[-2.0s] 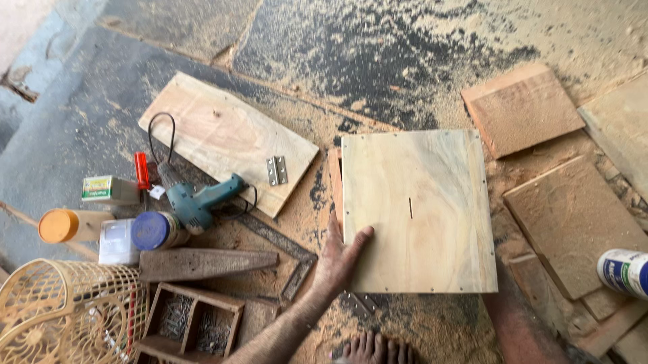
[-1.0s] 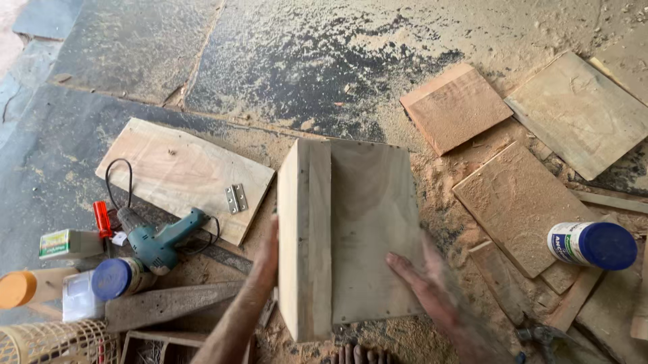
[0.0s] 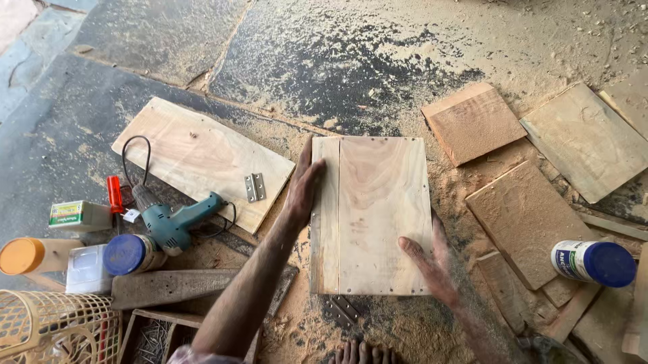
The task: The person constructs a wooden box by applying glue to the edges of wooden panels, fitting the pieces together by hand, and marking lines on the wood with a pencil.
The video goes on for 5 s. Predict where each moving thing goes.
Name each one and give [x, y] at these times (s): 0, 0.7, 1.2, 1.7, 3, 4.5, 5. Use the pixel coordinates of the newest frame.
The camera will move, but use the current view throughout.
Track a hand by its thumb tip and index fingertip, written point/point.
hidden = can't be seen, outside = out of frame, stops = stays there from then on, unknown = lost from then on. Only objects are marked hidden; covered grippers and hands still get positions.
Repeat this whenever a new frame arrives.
slotted wooden box lid: [325, 215] [324, 218] [322, 216] [324, 228] [396, 199] [441, 225] [441, 225]
wooden box body: [384, 215] [383, 216] [379, 218] [381, 224] [429, 286] hidden hidden
metal hinge: [343, 309] [343, 309] [343, 309] [343, 309] hidden [355, 317] outside
left hand: [320, 157]/[310, 136] [313, 133]/[335, 136] [313, 134]/[330, 139] [301, 142]/[326, 146] [551, 167]/[504, 178] [348, 312]/[346, 303] [462, 345]/[460, 344]
right hand: [403, 242]/[437, 211] [399, 251]/[436, 211] [394, 261]/[435, 220] [401, 268]/[434, 225] [459, 271]/[455, 262] [362, 325]/[369, 313] outside/[480, 350]

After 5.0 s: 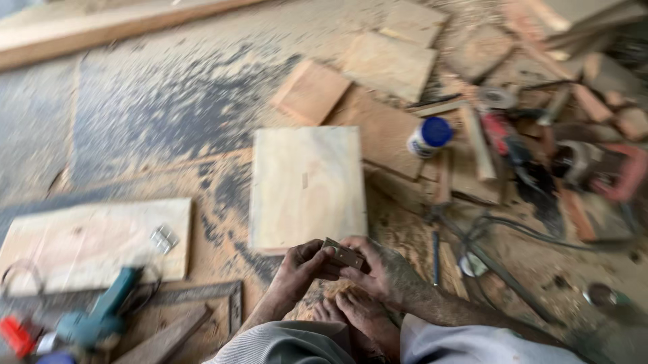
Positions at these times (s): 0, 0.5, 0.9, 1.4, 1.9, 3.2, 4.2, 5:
slotted wooden box lid: [307, 186] [307, 186] [296, 184] [293, 186] [297, 184] [297, 182] [267, 156] [307, 194]
metal hinge: [344, 255] [418, 207] [376, 197] [375, 195] [379, 198] [383, 191] hidden [345, 219]
left hand: [332, 248]/[340, 251] [315, 186]/[302, 169] [261, 189]/[251, 194] [258, 192]/[248, 192] [261, 192]/[240, 178] [262, 191]/[246, 179] [199, 169]/[231, 148] [260, 209]/[243, 196]
right hand: [345, 267]/[348, 245] [399, 214]/[397, 210] [358, 207]/[366, 203] [355, 205]/[356, 203] [359, 206]/[354, 205] [363, 212]/[355, 210] [340, 203]/[340, 169] [352, 239]/[341, 221]

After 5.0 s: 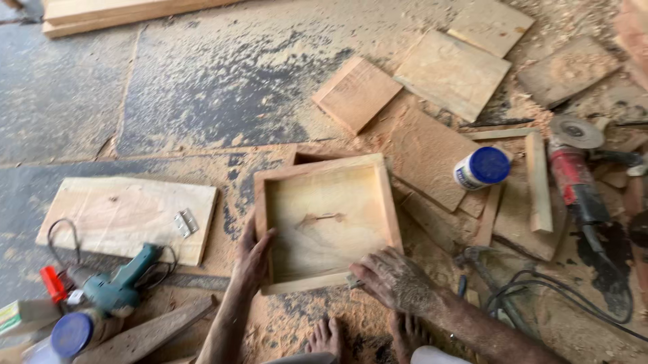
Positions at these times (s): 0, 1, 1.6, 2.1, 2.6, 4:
slotted wooden box lid: [326, 221] [312, 234] [314, 235] [309, 237] [308, 235] [329, 212]
metal hinge: [355, 280] hidden [377, 160] [393, 167] [412, 175] [411, 253]
left hand: [272, 232]/[260, 211] [257, 243]/[246, 227] [259, 243]/[240, 227] [255, 244]/[245, 230] [254, 242]/[238, 224] [295, 230]/[275, 207]
right hand: [365, 284]/[355, 264] [404, 164]/[400, 148] [389, 156]/[387, 147] [403, 156]/[394, 146] [413, 187]/[403, 172] [427, 265]/[418, 263]

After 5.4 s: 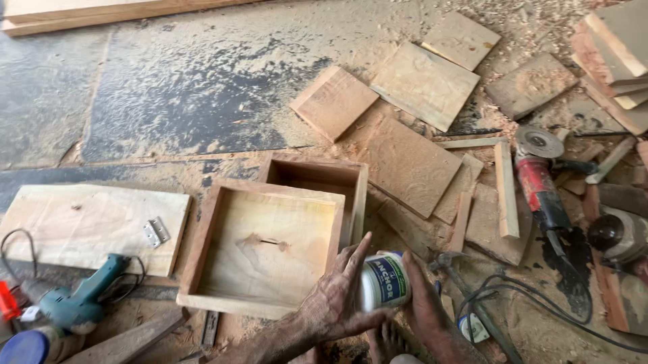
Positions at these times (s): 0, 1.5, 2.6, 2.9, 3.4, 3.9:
slotted wooden box lid: [264, 247] [264, 247] [294, 226] [300, 226] stops
metal hinge: hidden [394, 303] [399, 309] [339, 307] [329, 323] [323, 331]
white glue jar with blue lid: [384, 281] [438, 194] [428, 206] stops
left hand: [392, 316]/[362, 231] [248, 264]/[246, 243] [309, 291]/[299, 273] [326, 320]/[323, 306] [302, 322]/[316, 324] [308, 323]/[314, 312]
right hand: [414, 258]/[390, 258] [422, 223]/[442, 187] [414, 314]/[407, 311] [360, 310]/[352, 302] [333, 333]/[333, 316] [334, 339]/[332, 335]

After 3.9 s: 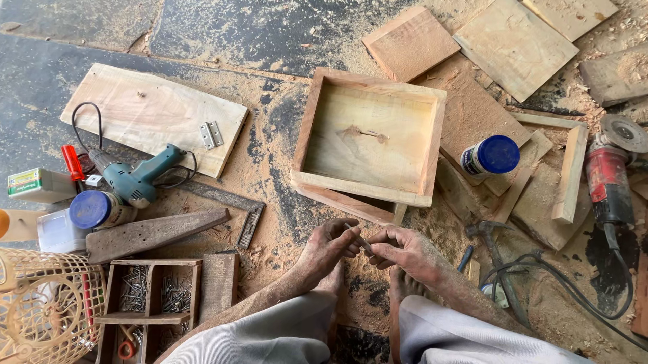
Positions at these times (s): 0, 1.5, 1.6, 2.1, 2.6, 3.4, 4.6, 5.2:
metal hinge: [361, 242] [358, 244] [358, 243] [357, 234] [342, 204] [329, 193] [332, 186] [336, 193]
left hand: [355, 227]/[356, 224] [347, 225]/[361, 230] [347, 225]/[359, 229] [348, 225]/[356, 224] [323, 206]/[329, 210] [313, 196]/[319, 197] [321, 190]/[324, 177] [333, 205]/[327, 177]
right hand: [376, 246]/[371, 246] [370, 256]/[359, 241] [371, 256]/[361, 243] [375, 246]/[370, 247] [366, 208]/[362, 204] [347, 211]/[337, 183] [345, 202]/[339, 182] [354, 205]/[346, 187]

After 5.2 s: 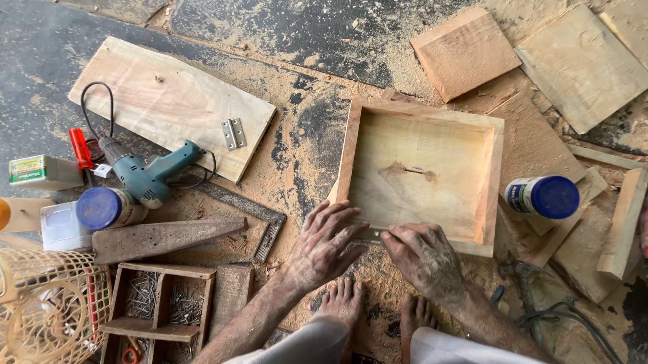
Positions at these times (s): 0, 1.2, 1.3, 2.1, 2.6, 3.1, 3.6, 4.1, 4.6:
metal hinge: [371, 235] [372, 236] [372, 236] [372, 236] [368, 240] [370, 235] [370, 233] [368, 234] [386, 240]
metal hinge: [234, 133] [234, 133] [234, 133] [234, 133] [239, 138] [244, 141] [242, 148] [241, 172] [241, 172]
left hand: [369, 254]/[365, 221] [364, 252]/[363, 218] [363, 251]/[359, 208] [263, 156]/[250, 146] [239, 136]/[232, 125] [246, 146]/[237, 136] [243, 154]/[238, 144] [287, 191]/[284, 178] [376, 247]/[382, 231]
right hand: [390, 251]/[385, 234] [387, 251]/[385, 234] [387, 253]/[385, 233] [387, 255]/[389, 230] [386, 255]/[384, 233] [387, 255]/[386, 229] [390, 253]/[385, 228] [393, 254]/[385, 231] [415, 255]/[414, 238]

